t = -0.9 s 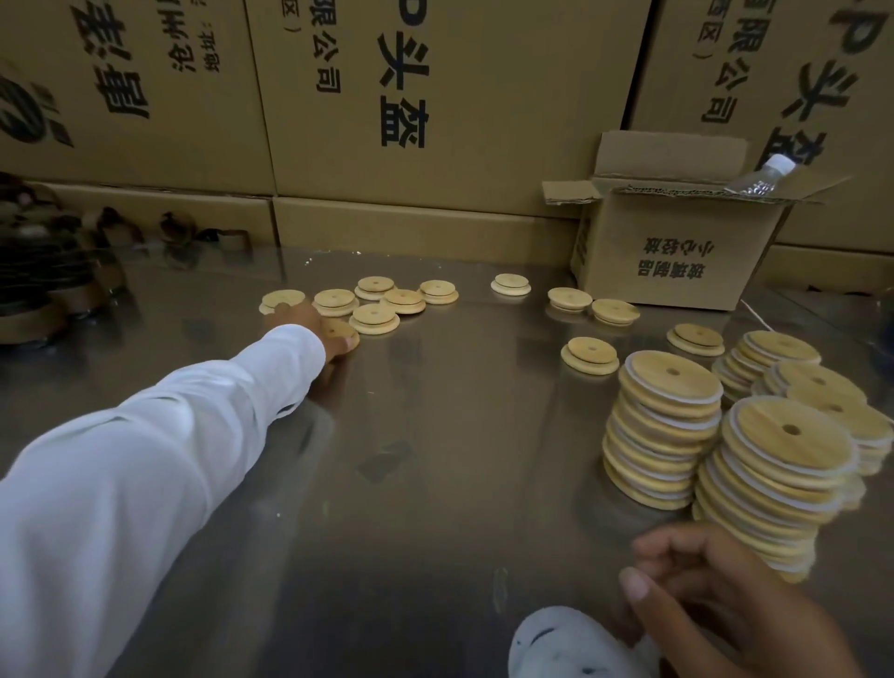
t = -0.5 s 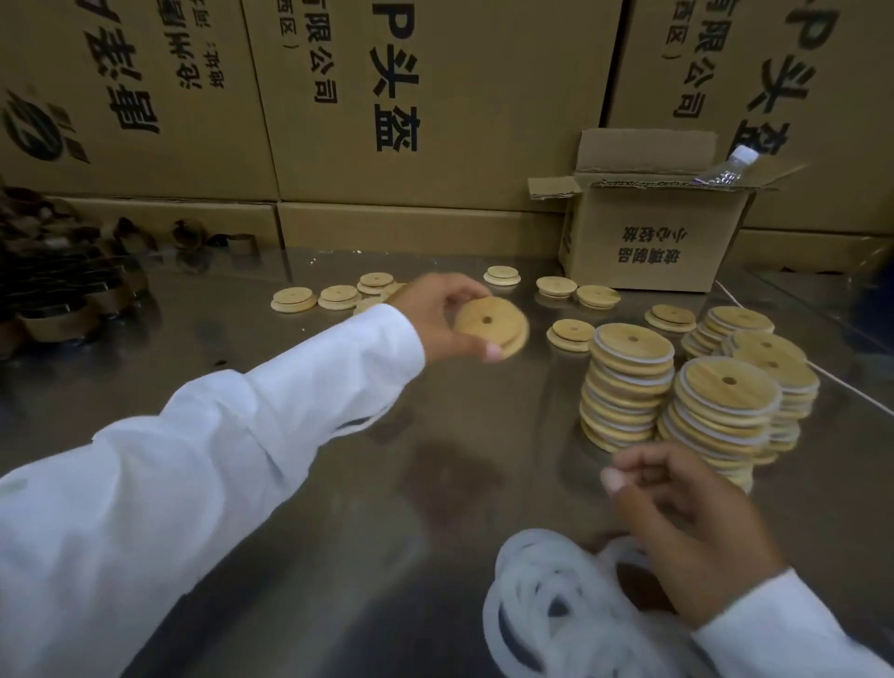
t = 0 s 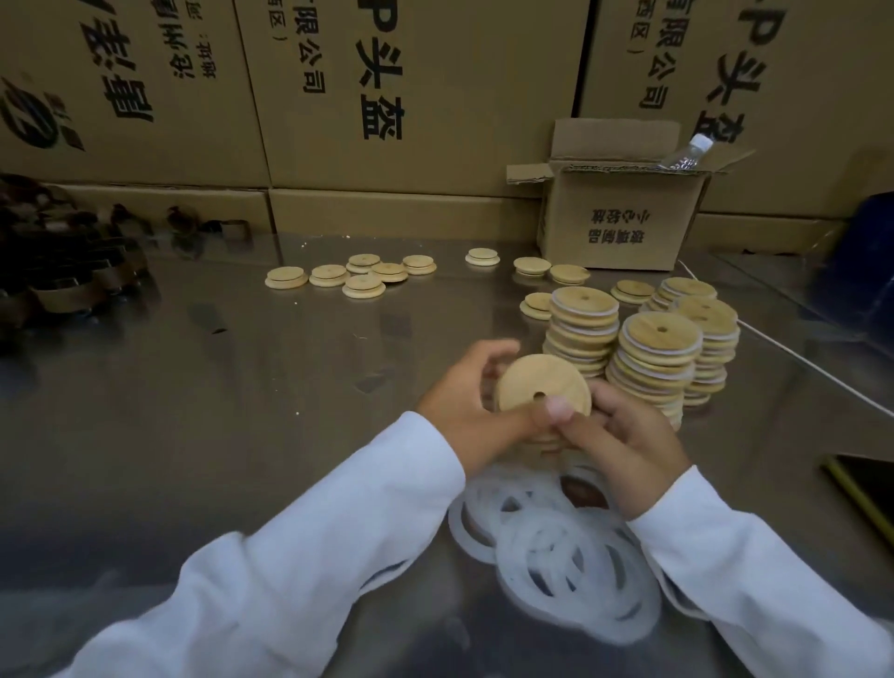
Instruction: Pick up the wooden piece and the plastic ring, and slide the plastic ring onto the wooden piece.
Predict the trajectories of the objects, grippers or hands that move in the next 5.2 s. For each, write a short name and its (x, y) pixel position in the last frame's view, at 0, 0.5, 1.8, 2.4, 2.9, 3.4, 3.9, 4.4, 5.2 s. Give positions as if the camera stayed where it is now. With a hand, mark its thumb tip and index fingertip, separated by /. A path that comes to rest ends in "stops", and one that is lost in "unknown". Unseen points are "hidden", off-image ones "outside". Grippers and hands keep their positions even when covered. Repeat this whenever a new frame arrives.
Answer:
round wooden lid with hole: (542, 393) (474, 395) (540, 422) (532, 415) (526, 404) (518, 399) (526, 426) (517, 406) (532, 432)
translucent white plastic ring: hidden (542, 540) (539, 421) (533, 413) (527, 404) (519, 395) (526, 424) (519, 409) (538, 435)
left hand: (576, 416)/(534, 351) (475, 371)/(481, 370) (533, 393)/(560, 373) (529, 392)/(544, 388) (515, 375)/(534, 374) (505, 373)/(527, 374) (522, 405)/(533, 396) (507, 387)/(522, 378) (543, 424)/(540, 403)
right hand: (548, 409)/(533, 387) (517, 514)/(521, 502) (566, 391)/(562, 405) (568, 387)/(569, 396) (564, 393)/(569, 396) (547, 403)/(553, 411) (553, 404)/(556, 411) (551, 401)/(557, 411) (560, 403)/(564, 416)

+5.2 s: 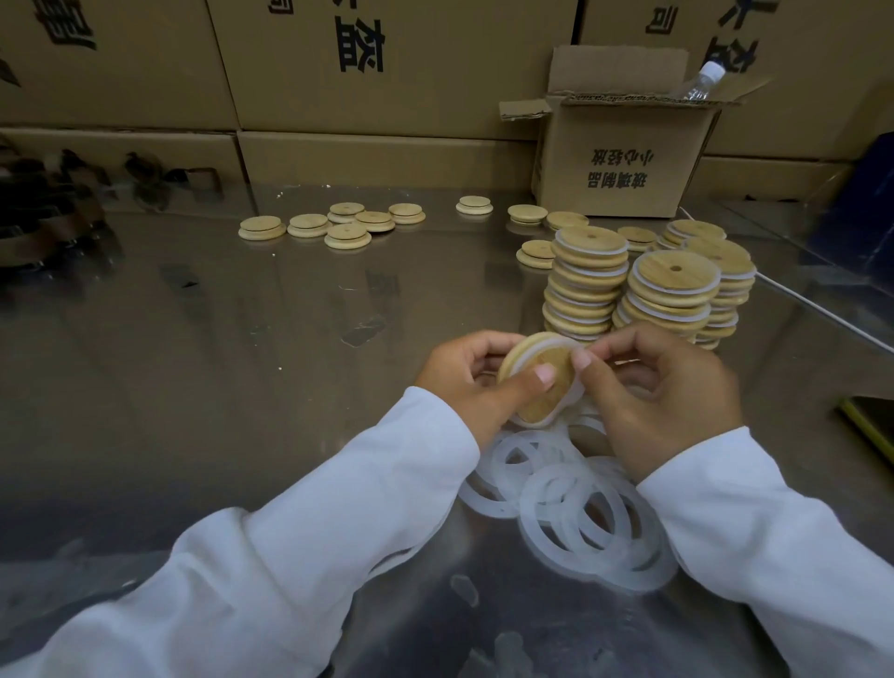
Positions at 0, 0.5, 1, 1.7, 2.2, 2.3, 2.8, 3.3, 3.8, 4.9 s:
round wooden lid with hole: (539, 379) (528, 370) (530, 365) (540, 366) (526, 351) (530, 353) (525, 348) (529, 347) (513, 333) (524, 338)
translucent white plastic ring: (546, 382) (533, 373) (530, 367) (545, 368) (526, 353) (531, 356) (529, 351) (530, 348) (511, 334) (524, 341)
left hand: (551, 370)/(548, 348) (528, 353)/(539, 345) (524, 348)/(533, 345) (530, 358)/(532, 341) (513, 344)/(515, 327) (517, 348)/(517, 331) (509, 344)/(516, 329) (509, 341)/(519, 328) (502, 337)/(497, 320) (511, 340)/(506, 327)
right hand: (570, 347)/(576, 359) (567, 354)/(577, 363) (570, 345)/(572, 346) (581, 346)/(577, 361) (564, 349)/(567, 348) (560, 350)/(566, 351) (568, 350)/(566, 367) (565, 353)/(553, 358) (547, 374)/(536, 351) (557, 376)/(543, 377)

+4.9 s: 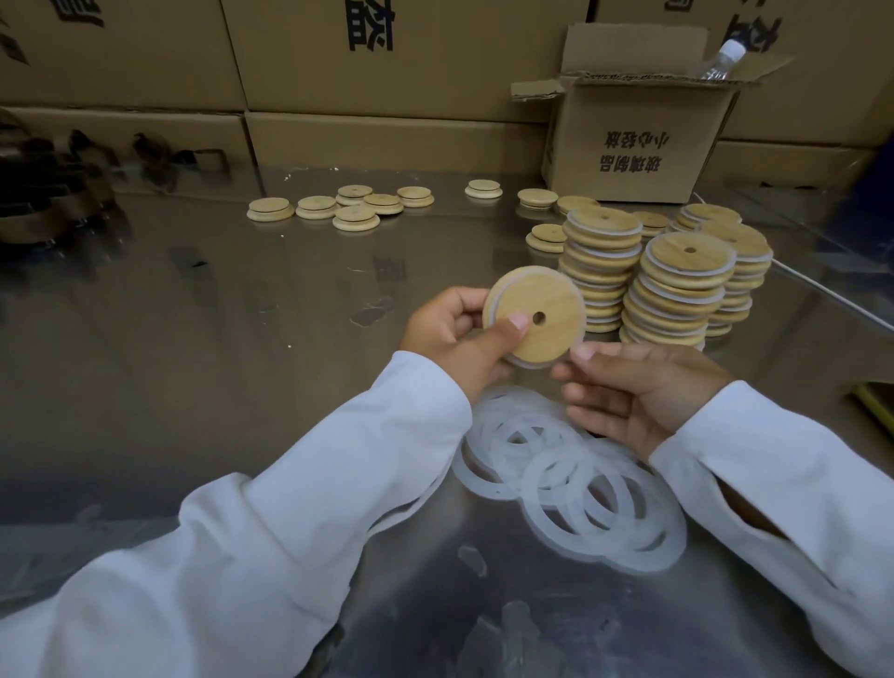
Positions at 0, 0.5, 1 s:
round wooden lid with hole: (535, 317) (533, 323) (495, 320)
translucent white plastic ring: (535, 320) (533, 325) (495, 323)
left hand: (521, 319)/(517, 305) (521, 322)/(519, 313) (485, 298)/(470, 287)

